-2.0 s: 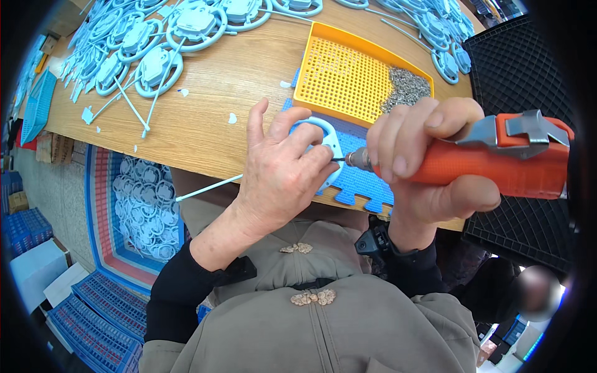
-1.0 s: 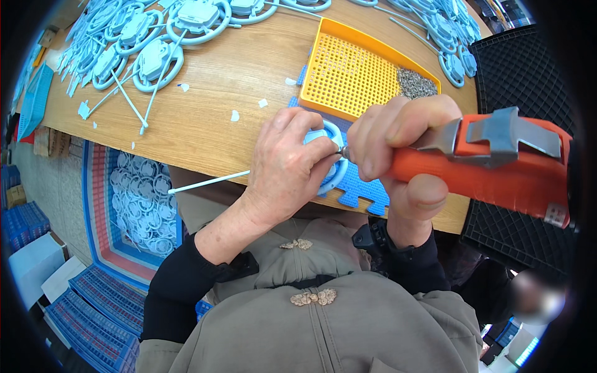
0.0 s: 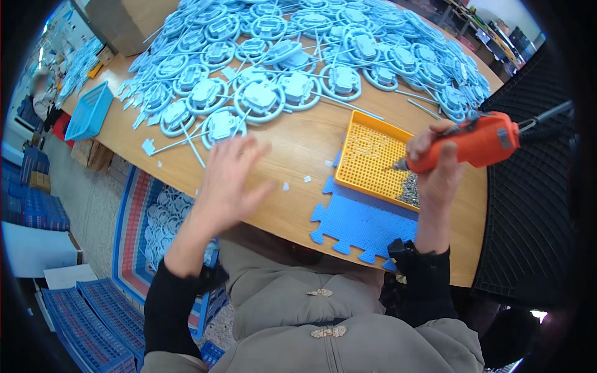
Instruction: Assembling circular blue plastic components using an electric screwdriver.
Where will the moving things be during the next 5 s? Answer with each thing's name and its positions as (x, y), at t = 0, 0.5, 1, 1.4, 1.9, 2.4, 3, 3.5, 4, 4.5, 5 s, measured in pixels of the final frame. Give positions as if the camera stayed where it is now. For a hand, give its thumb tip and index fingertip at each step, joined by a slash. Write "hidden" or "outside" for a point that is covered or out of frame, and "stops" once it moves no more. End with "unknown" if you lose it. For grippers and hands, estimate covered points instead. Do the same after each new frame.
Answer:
orange electric screwdriver: (462, 146) (448, 119) (457, 126) (448, 203) (440, 202) (456, 130) (442, 114) (467, 146) (444, 199) (449, 189) (446, 126)
blue plastic wheel with rod: (259, 98) (291, 127) (349, 216) (347, 218) (346, 220) (228, 225) hidden hidden hidden hidden hidden
blue plastic wheel with rod: (224, 128) (224, 128) (224, 128) (224, 128) (224, 128) (224, 128) (240, 142) (343, 208) (346, 215) (292, 231) hidden
left hand: (265, 185)/(262, 144) (287, 142)/(285, 110) (343, 242)/(348, 200) (347, 234)/(347, 196) (348, 234)/(348, 196) (228, 242)/(217, 192) (237, 157)/(228, 122) (342, 227)/(343, 188) (353, 228)/(348, 194) (306, 247)/(299, 211) (224, 116)/(201, 90)
right hand: (453, 145)/(435, 125) (431, 113)/(423, 106) (448, 123)/(432, 106) (473, 226)/(423, 168) (414, 217)/(398, 183) (459, 130)/(432, 113) (432, 103)/(420, 102) (489, 144)/(452, 114) (428, 212)/(406, 178) (463, 208)/(427, 168) (436, 120)/(420, 107)

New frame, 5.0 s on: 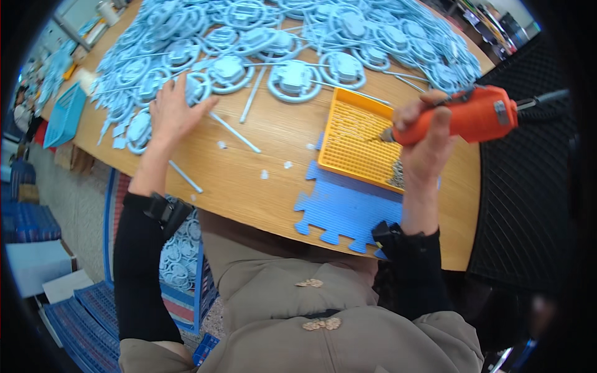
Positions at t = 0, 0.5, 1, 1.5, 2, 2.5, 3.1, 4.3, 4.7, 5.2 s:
orange electric screwdriver: (454, 118) (448, 109) (482, 150) (439, 187) (431, 170) (453, 117) (448, 111) (413, 165) (471, 131) (442, 104)
blue plastic wheel with rod: (192, 90) (285, 167) (334, 205) (336, 206) (334, 204) (192, 237) hidden hidden hidden hidden
blue plastic wheel with rod: (141, 130) (141, 130) (141, 130) (141, 130) (141, 130) (141, 130) (167, 137) (330, 209) (190, 227) hidden
left hand: (209, 104)/(184, 78) (280, 193)/(303, 146) (341, 231)/(341, 182) (343, 218)/(343, 184) (342, 218)/(339, 188) (169, 195)/(146, 160) (170, 143)/(153, 126) (336, 220)/(329, 182) (194, 240)/(174, 212) (233, 97)/(220, 71)
right hand: (445, 112)/(425, 95) (430, 100)/(420, 93) (497, 154)/(456, 110) (425, 200)/(392, 152) (404, 190)/(377, 151) (440, 107)/(425, 95) (432, 99)/(419, 96) (360, 191)/(355, 152) (471, 126)/(439, 105) (422, 94)/(411, 89)

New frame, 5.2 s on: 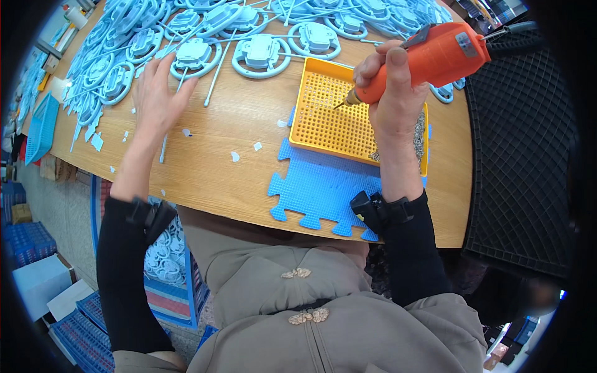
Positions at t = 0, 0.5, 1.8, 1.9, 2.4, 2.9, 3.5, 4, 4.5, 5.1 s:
orange electric screwdriver: (422, 63) (441, 72) (436, 134) (475, 124) (416, 61) (413, 59) (407, 55) (479, 89) (459, 205) (443, 243)
blue plastic wheel with rod: (195, 57) (187, 76) (266, 210) (215, 231) hidden hidden hidden hidden hidden hidden
blue plastic wheel with rod: (261, 55) (261, 55) (261, 55) (261, 55) (261, 55) (254, 74) (203, 160) (188, 207) (237, 205) (242, 216)
blue plastic wheel with rod: (313, 40) (313, 40) (313, 40) (313, 40) (313, 40) (295, 42) (230, 98) (222, 141) (316, 211) (319, 206)
left hand: (192, 81)/(177, 57) (193, 82)/(176, 62) (265, 228)/(262, 192) (219, 248)/(213, 211) (248, 79)/(247, 43) (254, 79)/(247, 50) (222, 168)/(197, 131) (199, 173)/(199, 165) (279, 208)/(286, 202) (287, 200)/(289, 193)
right hand: (395, 51)/(383, 49) (421, 57)/(403, 52) (422, 132)/(384, 108) (454, 107)/(425, 80) (390, 48)/(378, 46) (382, 48)/(381, 48) (372, 45)/(373, 48) (479, 73)/(440, 51) (481, 240)/(414, 159) (447, 293)/(406, 203)

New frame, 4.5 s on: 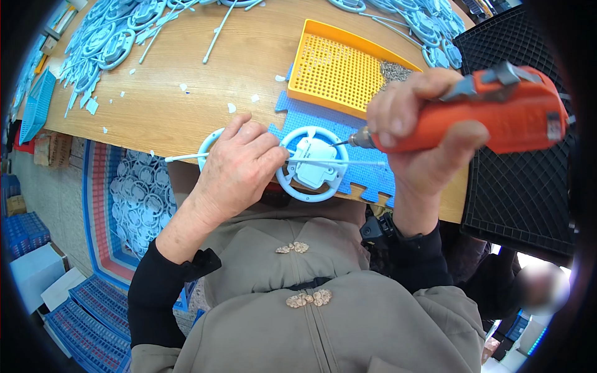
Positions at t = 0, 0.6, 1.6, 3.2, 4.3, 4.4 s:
orange electric screwdriver: (466, 117) (457, 159) (427, 15) (417, 113) (492, 114) (494, 115)
blue plastic wheel with rod: (229, 159) (233, 170) (268, 142) (278, 141) hidden hidden
blue plastic wheel with rod: (312, 163) (315, 157) (222, 76) (229, 88) hidden hidden
left hand: (273, 163)/(280, 155) (281, 153)/(284, 144) (207, 123)/(213, 129) (224, 123)/(230, 128) (226, 40)/(222, 10) (248, 20)/outside
right hand: (497, 152)/(414, 77) (472, 218)/(411, 124) (409, 1)/(388, 0) (425, 149)/(353, 85) (487, 142)/(457, 99) (489, 147)/(458, 102)

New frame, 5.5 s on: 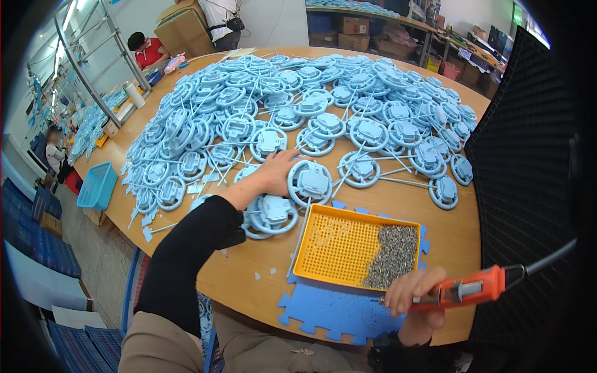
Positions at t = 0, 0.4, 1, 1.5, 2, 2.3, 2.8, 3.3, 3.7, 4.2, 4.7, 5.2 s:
orange electric screwdriver: (455, 292) (457, 290) (459, 288) (443, 282) (434, 280) (395, 260) (412, 245) (398, 226) (375, 217) (373, 219) (375, 328) (363, 340)
blue plastic wheel with rod: (310, 183) (301, 190) (295, 186) (289, 182) (267, 199) (266, 208) (250, 211) (303, 323) (303, 323) (303, 323) (303, 323) (313, 319)
blue plastic wheel with rod: hidden hidden hidden hidden hidden hidden hidden (249, 228) (258, 206) (217, 200) (255, 283) (255, 283)
blue plastic wheel with rod: (273, 213) (254, 252) stops
blue plastic wheel with rod: hidden hidden hidden (204, 237) (176, 231) stops
blue plastic wheel with rod: hidden hidden hidden (267, 185) (244, 221) stops
left hand: (298, 195)/(309, 159) (329, 168)/(335, 143) (371, 158)/(361, 136) (231, 223)/(228, 194) (229, 252)/(214, 223) (260, 232)/(243, 217) (237, 212)/(233, 208) (277, 320)/(272, 312) (254, 211)/(231, 203) (179, 183)/(186, 183) (292, 322)/(284, 305) (321, 330)/(311, 300)
right hand: (438, 321)/(420, 290) (436, 321)/(414, 291) (441, 321)/(417, 287) (439, 313)/(419, 273) (430, 305)/(412, 259) (383, 283)/(372, 237) (400, 261)/(389, 220) (363, 228)/(367, 206) (338, 215)/(348, 203) (342, 216)/(348, 208) (394, 349)/(358, 301) (352, 354)/(346, 311)

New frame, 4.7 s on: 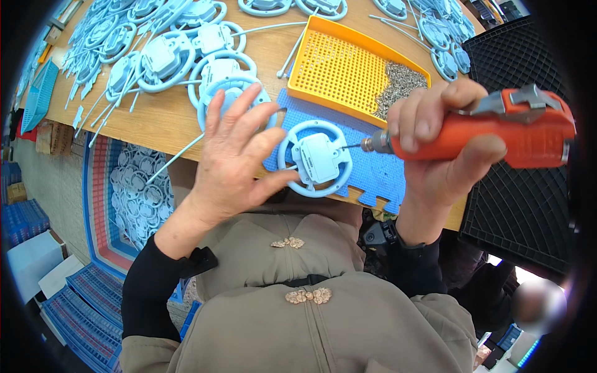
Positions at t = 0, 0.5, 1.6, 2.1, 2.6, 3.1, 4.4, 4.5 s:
orange electric screwdriver: (480, 129) (462, 153) (421, 13) (413, 12) (488, 95) (472, 107) (501, 124) (501, 122)
blue plastic wheel with rod: (315, 158) (318, 161) (337, 156) stops
blue plastic wheel with rod: (233, 106) (233, 106) (228, 133) (273, 126) (314, 141) (317, 144) hidden hidden
left hand: (286, 168)/(278, 136) (322, 185)/(312, 135) (245, 159)/(221, 109) (283, 155)/(270, 104) (323, 167)/(314, 115) (323, 169)/(316, 116) (355, 185)/(350, 130) (347, 180)/(346, 134)
right hand: (510, 165)/(447, 83) (458, 175)/(410, 114) (395, 1)/outside (378, 0)/(374, 4) (546, 138)/(466, 42) (480, 132)/(399, 68) (494, 124)/(466, 91) (495, 121)/(466, 89)

